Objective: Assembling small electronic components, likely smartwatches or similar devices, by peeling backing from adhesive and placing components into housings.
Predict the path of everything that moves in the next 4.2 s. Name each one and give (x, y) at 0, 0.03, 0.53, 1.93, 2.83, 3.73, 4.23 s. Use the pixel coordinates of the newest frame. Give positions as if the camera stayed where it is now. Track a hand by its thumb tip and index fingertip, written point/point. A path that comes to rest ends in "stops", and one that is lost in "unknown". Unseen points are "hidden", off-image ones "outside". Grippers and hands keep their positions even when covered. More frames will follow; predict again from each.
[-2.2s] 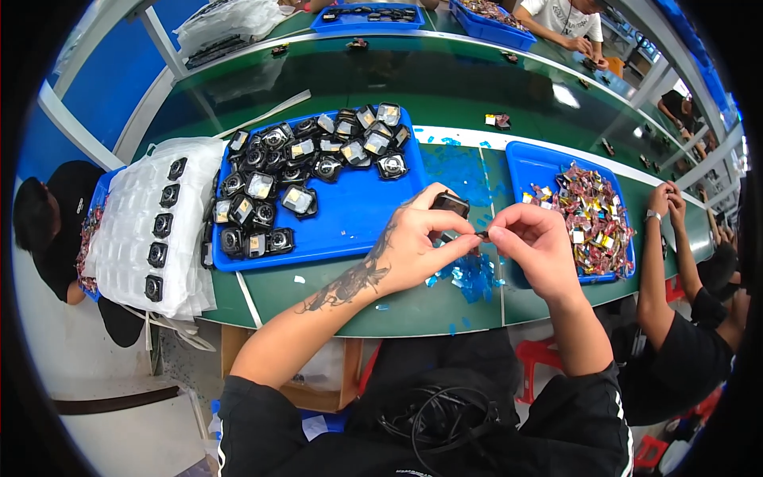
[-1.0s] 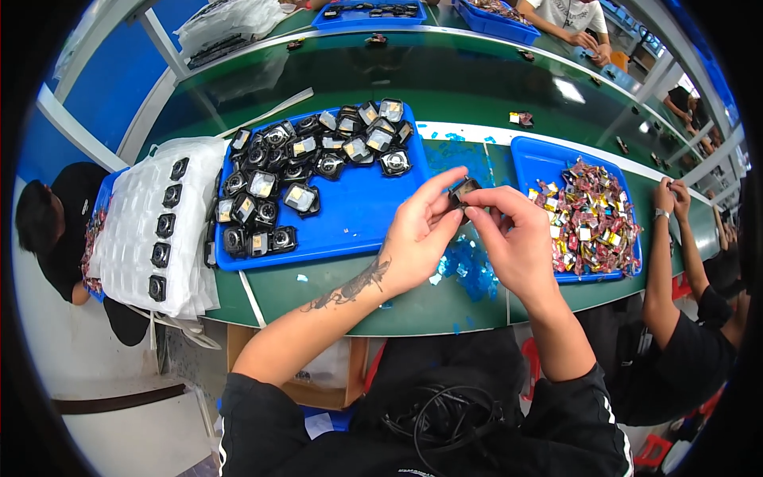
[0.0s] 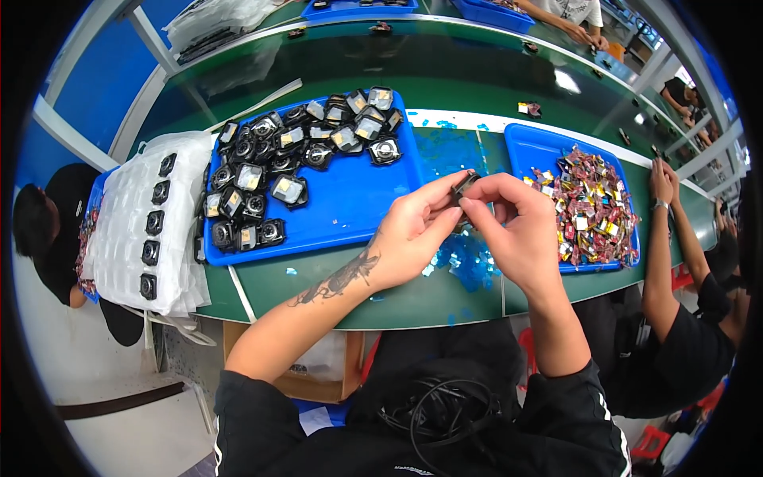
black square device housing: (464, 186) (465, 186) (498, 210) (522, 213) (507, 210) (485, 81) (546, 104)
red circuit board with wired battery: (465, 224) (467, 223) (499, 243) (537, 240) (516, 223) (471, 78) (538, 96)
left hand: (458, 214)/(469, 173) (457, 215)/(467, 174) (458, 220)/(471, 188) (460, 240)/(475, 218) (461, 234)/(477, 207) (297, 201)/(288, 178) (347, 186)/(351, 162)
right hand: (471, 202)/(474, 196) (470, 202)/(474, 197) (472, 208)/(509, 192) (490, 229)/(489, 223) (478, 229)/(498, 211) (469, 100)/(487, 85) (457, 134)/(462, 131)

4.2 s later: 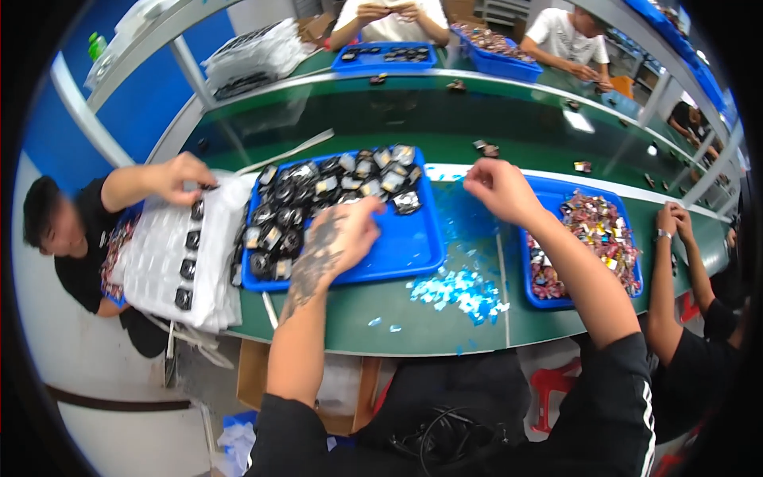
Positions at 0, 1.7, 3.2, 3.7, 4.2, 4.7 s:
black square device housing: (348, 207) (433, 240) (452, 243) (460, 261) (441, 234) (458, 229)
red circuit board with wired battery: hidden (540, 252) (477, 265) (477, 272) (467, 254) (462, 263)
left hand: (371, 232)/(375, 211) (441, 235)/(446, 217) (471, 278)/(470, 265) (465, 276)/(466, 264) (465, 260)/(462, 252) (453, 249)/(459, 208)
right hand: (468, 186)/(472, 183) (544, 250)/(548, 243) (483, 260)/(483, 262) (479, 261)/(479, 272) (480, 258)/(477, 235) (471, 246)/(470, 235)

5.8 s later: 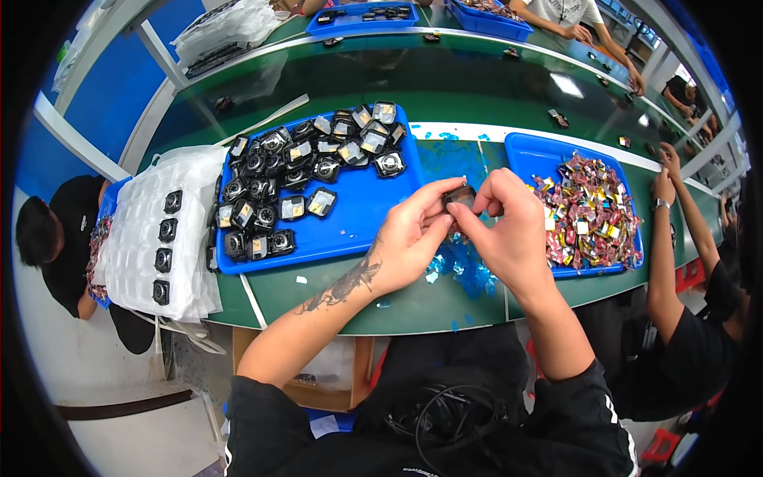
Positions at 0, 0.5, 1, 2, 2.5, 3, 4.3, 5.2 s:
black square device housing: (459, 199) (457, 189) (465, 213) (476, 214) (439, 200) (467, 108) (506, 110) (506, 110)
black square device housing: (321, 203) (321, 203) (321, 203) (321, 203) (321, 203) (333, 200) (429, 192) (449, 214)
red circuit board with wired battery: (457, 231) (467, 227) (474, 239) (464, 226) (423, 205) (456, 101) (508, 102) (508, 102)
red circuit board with wired battery: hidden hidden hidden hidden hidden hidden (568, 187) (482, 240)
left hand: (450, 222)/(463, 182) (448, 220)/(468, 204) (459, 241)/(463, 226) (463, 235)/(471, 186) (448, 215)/(441, 161) (336, 199)/(324, 186) (432, 193)/(440, 167) (470, 256)/(476, 242)
right hand: (465, 206)/(486, 208) (483, 221)/(480, 212) (487, 227)/(488, 231) (476, 232)/(492, 222) (470, 200)/(477, 166) (468, 111)/(480, 101) (574, 188)/(575, 184) (490, 232)/(483, 225)

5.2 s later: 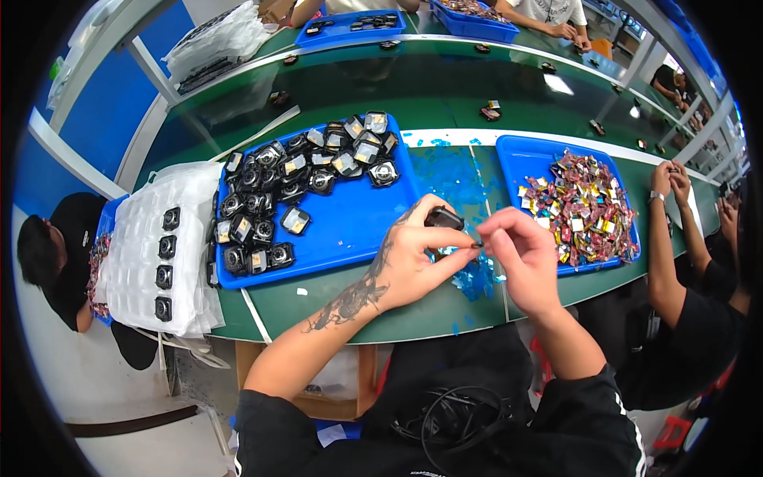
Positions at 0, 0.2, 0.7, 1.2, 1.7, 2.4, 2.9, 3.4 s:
black square device housing: (445, 219) (449, 222) (454, 229) (444, 225) (446, 213) (436, 207) (459, 211) (469, 208)
red circuit board with wired battery: (479, 243) (480, 247) (481, 257) (478, 244) (491, 232) (503, 252) (466, 234) (468, 242)
left hand: (468, 259)/(473, 246) (468, 260)/(471, 248) (465, 260)/(469, 250) (463, 248)/(469, 236) (453, 220)/(465, 196) (448, 228)/(454, 219) (452, 227)/(458, 183) (456, 230)/(465, 192)
right hand: (486, 235)/(480, 228) (488, 241)/(488, 242) (481, 244)/(480, 254) (492, 229)/(492, 218) (500, 221)/(498, 209) (512, 240)/(506, 229) (472, 229)/(469, 216) (471, 226)/(472, 216)

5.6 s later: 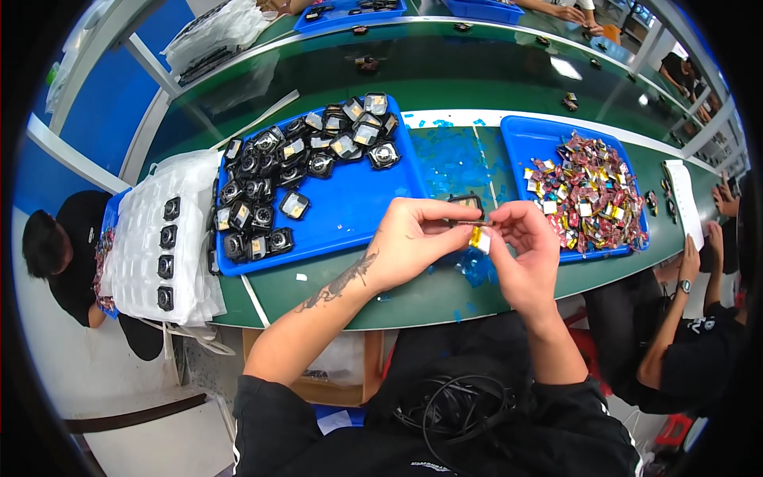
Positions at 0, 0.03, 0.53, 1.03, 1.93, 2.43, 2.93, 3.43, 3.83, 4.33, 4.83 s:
black square device housing: (466, 206) (465, 203) (467, 215) (441, 193) (482, 91) stops
black square device housing: (383, 155) (383, 155) (383, 155) (383, 155) (387, 165) (388, 165) (413, 168) (432, 174) (449, 197) (443, 189) (450, 195)
red circuit board with wired battery: (479, 231) (481, 229) (481, 225) (457, 203) (480, 80) stops
red circuit board with wired battery: hidden hidden hidden hidden hidden (550, 186) (556, 186) (495, 216) (474, 224) (465, 232) (471, 212)
left hand: (466, 232)/(475, 218) (466, 231)/(476, 214) (467, 233)/(482, 201) (443, 206)/(443, 147) (397, 162)/(398, 146) (393, 162)/(395, 146) (425, 184)/(433, 177) (457, 215)/(466, 188) (470, 238)/(467, 227) (462, 221)/(459, 220) (454, 202)/(463, 178)
right hand: (481, 235)/(491, 214) (479, 234)/(492, 211) (481, 233)/(498, 205) (469, 208)/(475, 166) (546, 142)/(547, 139) (552, 186)/(555, 175) (565, 181)/(564, 177) (530, 206)/(530, 198) (477, 221)/(483, 216) (493, 215)/(482, 194) (494, 209)/(495, 200)

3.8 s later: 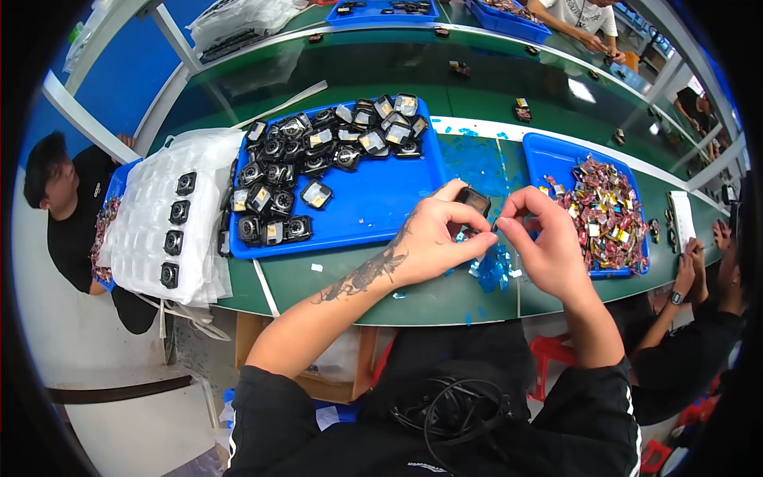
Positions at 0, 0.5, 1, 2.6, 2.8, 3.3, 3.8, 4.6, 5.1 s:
black square device housing: (472, 203) (466, 195) (473, 201) (482, 189) (474, 181) (486, 197) (484, 222) (491, 212) (494, 211)
red circuit board with wired battery: (494, 231) (483, 238) (493, 220) (484, 220) (485, 205) (485, 230) (496, 245) (495, 233) (492, 232)
left hand: (489, 244)/(486, 233) (482, 227)/(479, 226) (477, 208)/(487, 186) (472, 210)/(479, 170) (467, 202)/(468, 159) (467, 220)/(493, 202) (478, 242)/(489, 230) (484, 237)/(497, 205) (482, 235)/(498, 207)
right hand: (497, 229)/(504, 224) (511, 225)/(503, 203) (515, 219)/(516, 210) (497, 198)/(516, 195) (498, 216)/(507, 206) (491, 233)/(492, 222) (506, 236)/(505, 236) (503, 232)/(526, 211) (499, 230)/(525, 220)

